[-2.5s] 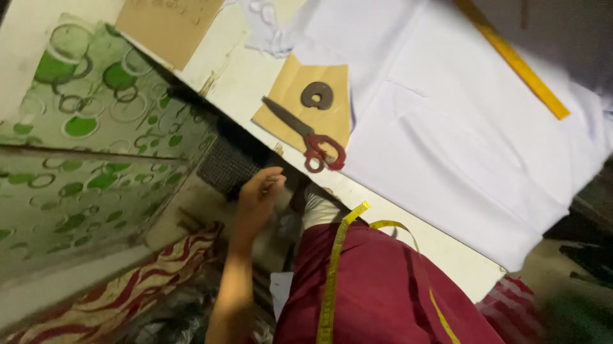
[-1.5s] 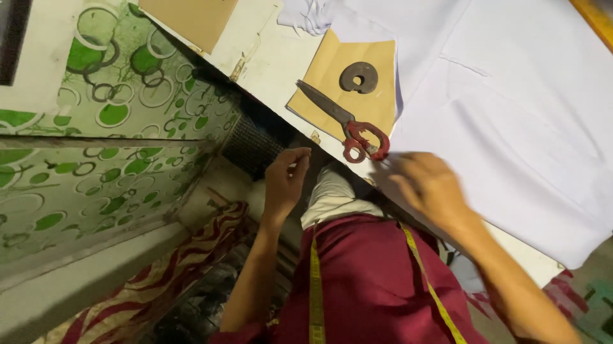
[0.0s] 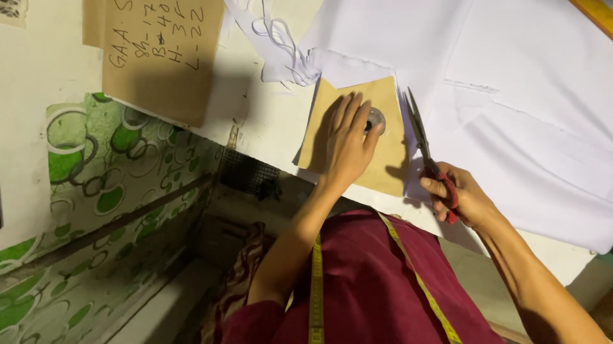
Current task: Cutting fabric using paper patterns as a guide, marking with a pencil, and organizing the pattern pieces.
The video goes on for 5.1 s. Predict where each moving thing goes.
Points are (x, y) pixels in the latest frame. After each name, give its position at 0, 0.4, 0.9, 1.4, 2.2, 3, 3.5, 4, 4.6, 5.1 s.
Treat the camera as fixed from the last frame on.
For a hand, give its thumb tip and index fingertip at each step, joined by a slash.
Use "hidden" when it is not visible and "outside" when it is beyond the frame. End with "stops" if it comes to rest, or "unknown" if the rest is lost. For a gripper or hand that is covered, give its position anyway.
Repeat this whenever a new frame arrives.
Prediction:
red-handled scissors: (430, 165) (446, 151) (444, 131) (445, 120) (418, 118) (406, 113) (404, 109) (404, 106) (408, 104) (427, 95)
right hand: (421, 179)/(425, 182) (442, 175)/(443, 168) (441, 153)/(444, 149) (456, 139)/(447, 137) (412, 145)/(419, 143) (393, 140)/(407, 138) (389, 136)/(405, 136) (389, 136)/(404, 135) (394, 130)/(406, 128) (438, 123)/(416, 117)

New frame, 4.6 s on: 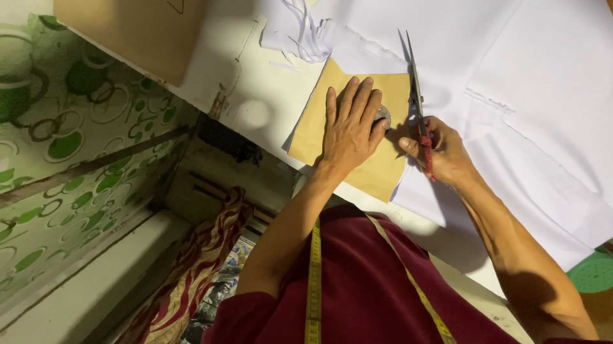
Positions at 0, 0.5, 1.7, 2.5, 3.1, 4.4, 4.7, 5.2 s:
red-handled scissors: (420, 113) (443, 108) (480, 76) (465, 74) (459, 74) (445, 75) (436, 74) (427, 75)
left hand: (386, 119)/(380, 91) (386, 120)/(377, 92) (388, 118)/(377, 90) (386, 119)/(371, 91) (348, 112)/(354, 91) (336, 113)/(334, 88) (336, 113)/(332, 87) (330, 115)/(326, 88)
right hand: (398, 139)/(411, 138) (447, 143)/(424, 128) (507, 111)/(486, 81) (496, 108)/(471, 84) (494, 106)/(452, 81) (473, 106)/(443, 86) (461, 109)/(443, 86) (458, 109)/(438, 82)

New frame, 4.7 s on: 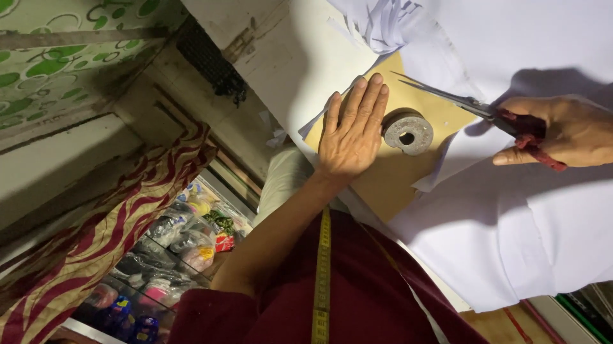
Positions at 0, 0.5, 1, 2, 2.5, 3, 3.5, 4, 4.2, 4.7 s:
red-handled scissors: (488, 114) (477, 109) (473, 113) (459, 106) (455, 106) (437, 119) (422, 139) (410, 140) (415, 137) (415, 132)
tan paper pattern: (392, 137) (392, 137) (392, 137) (392, 137) (392, 137) (381, 149) (378, 161) (370, 160) stops
round metal weight: (408, 133) (408, 133) (408, 133) (408, 133) (408, 133) (406, 133) (391, 141) stops
left hand: (374, 117)/(385, 86) (370, 120)/(379, 87) (370, 120)/(378, 88) (370, 117)/(377, 85) (368, 117)/(377, 85) (367, 126)/(373, 90) (365, 133)/(370, 99) (364, 133)/(372, 100) (362, 134)/(370, 100) (359, 135)/(368, 101)
right hand: (497, 163)/(487, 128) (491, 159)/(482, 120) (485, 160)/(477, 116) (469, 156)/(464, 123) (469, 154)/(463, 124) (446, 165)/(441, 141) (417, 183)/(422, 166) (399, 181)/(419, 179) (407, 182)/(410, 159) (407, 179)/(409, 162)

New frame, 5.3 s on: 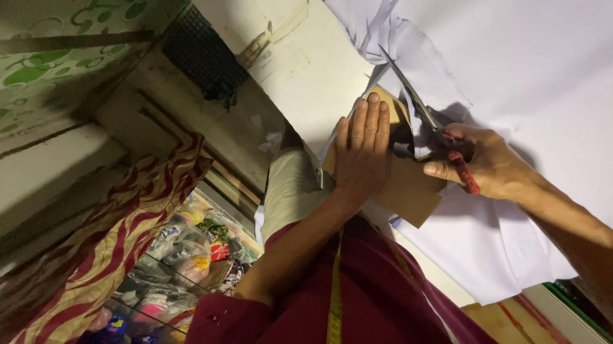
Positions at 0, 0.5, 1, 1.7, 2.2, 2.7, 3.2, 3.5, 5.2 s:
red-handled scissors: (433, 122) (434, 132) (432, 122) (433, 108) (542, 99) (533, 153) (557, 187) stops
tan paper pattern: (393, 164) (393, 164) (393, 164) (395, 158) (409, 155) (418, 167) (407, 159) (417, 160) hidden
round metal weight: (402, 142) (402, 142) (402, 142) (410, 144) (414, 147) (418, 153) (403, 148) (490, 164) hidden
cut white fabric piece: hidden hidden hidden hidden (450, 99) (461, 124) (403, 232) (403, 232) (373, 113)
bunch of white fabric scraps: (375, 29) (375, 29) (375, 29) (378, 26) (491, 53) (489, 98) (518, 74) hidden hidden
left hand: (380, 139)/(384, 104) (383, 94)/(377, 70) (396, 80)/(394, 74) (395, 87)/(396, 81) (389, 102)/(385, 75) (370, 140)/(375, 117) (375, 201)/(380, 186) (370, 189)/(375, 186) (389, 110)/(402, 71)
right hand: (427, 170)/(430, 158) (434, 179)/(432, 166) (428, 164)/(424, 145) (434, 159)/(427, 142) (499, 129)/(531, 116) (494, 182)/(537, 161) (393, 166)/(411, 127) (462, 177)/(501, 151) (517, 195)/(528, 168)

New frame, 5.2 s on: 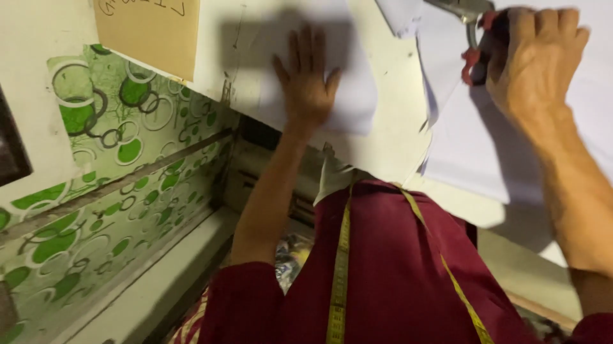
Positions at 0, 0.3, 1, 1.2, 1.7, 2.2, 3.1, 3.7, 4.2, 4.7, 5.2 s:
red-handled scissors: (479, 19) (479, 19) (443, 94) (421, 116) (417, 129) (421, 150) (340, 206) (340, 208) (344, 215) (329, 212) (329, 183)
cut white fabric piece: (321, 76) (318, 74) (308, 66) stops
left hand: (340, 68)/(319, 33) (346, 72)/(329, 41) (337, 88)/(324, 46) (331, 93)/(318, 52) (326, 91)/(316, 53) (324, 90)/(316, 49) (334, 101)/(329, 57) (336, 109)/(328, 56) (343, 115)/(327, 59) (338, 103)/(325, 59) (341, 111)/(325, 59)

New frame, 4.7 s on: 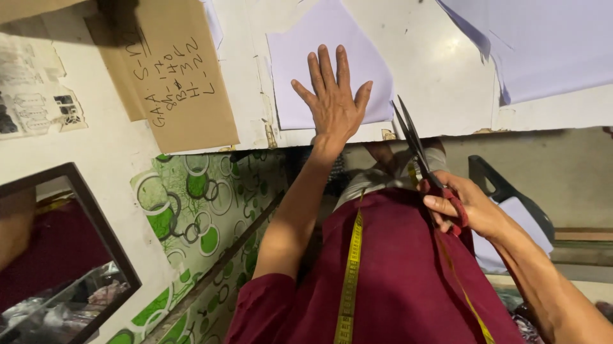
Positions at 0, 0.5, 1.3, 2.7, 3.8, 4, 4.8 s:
red-handled scissors: (425, 169) (409, 138) (444, 123) (461, 82) stops
cut white fabric piece: (329, 69) (329, 69) (329, 69) (325, 72) (315, 74) (315, 71) (292, 29)
left hand: (371, 82)/(340, 49) (378, 85)/(340, 49) (368, 82)/(341, 50) (351, 119)/(356, 112) (343, 108)/(344, 103) (336, 104)/(337, 98) (215, 70)/(208, 66)
right hand: (424, 199)/(427, 197) (398, 169)/(407, 161) (437, 154)/(454, 145) (380, 112)/(383, 104) (367, 88)/(366, 82) (360, 75)/(360, 71) outside

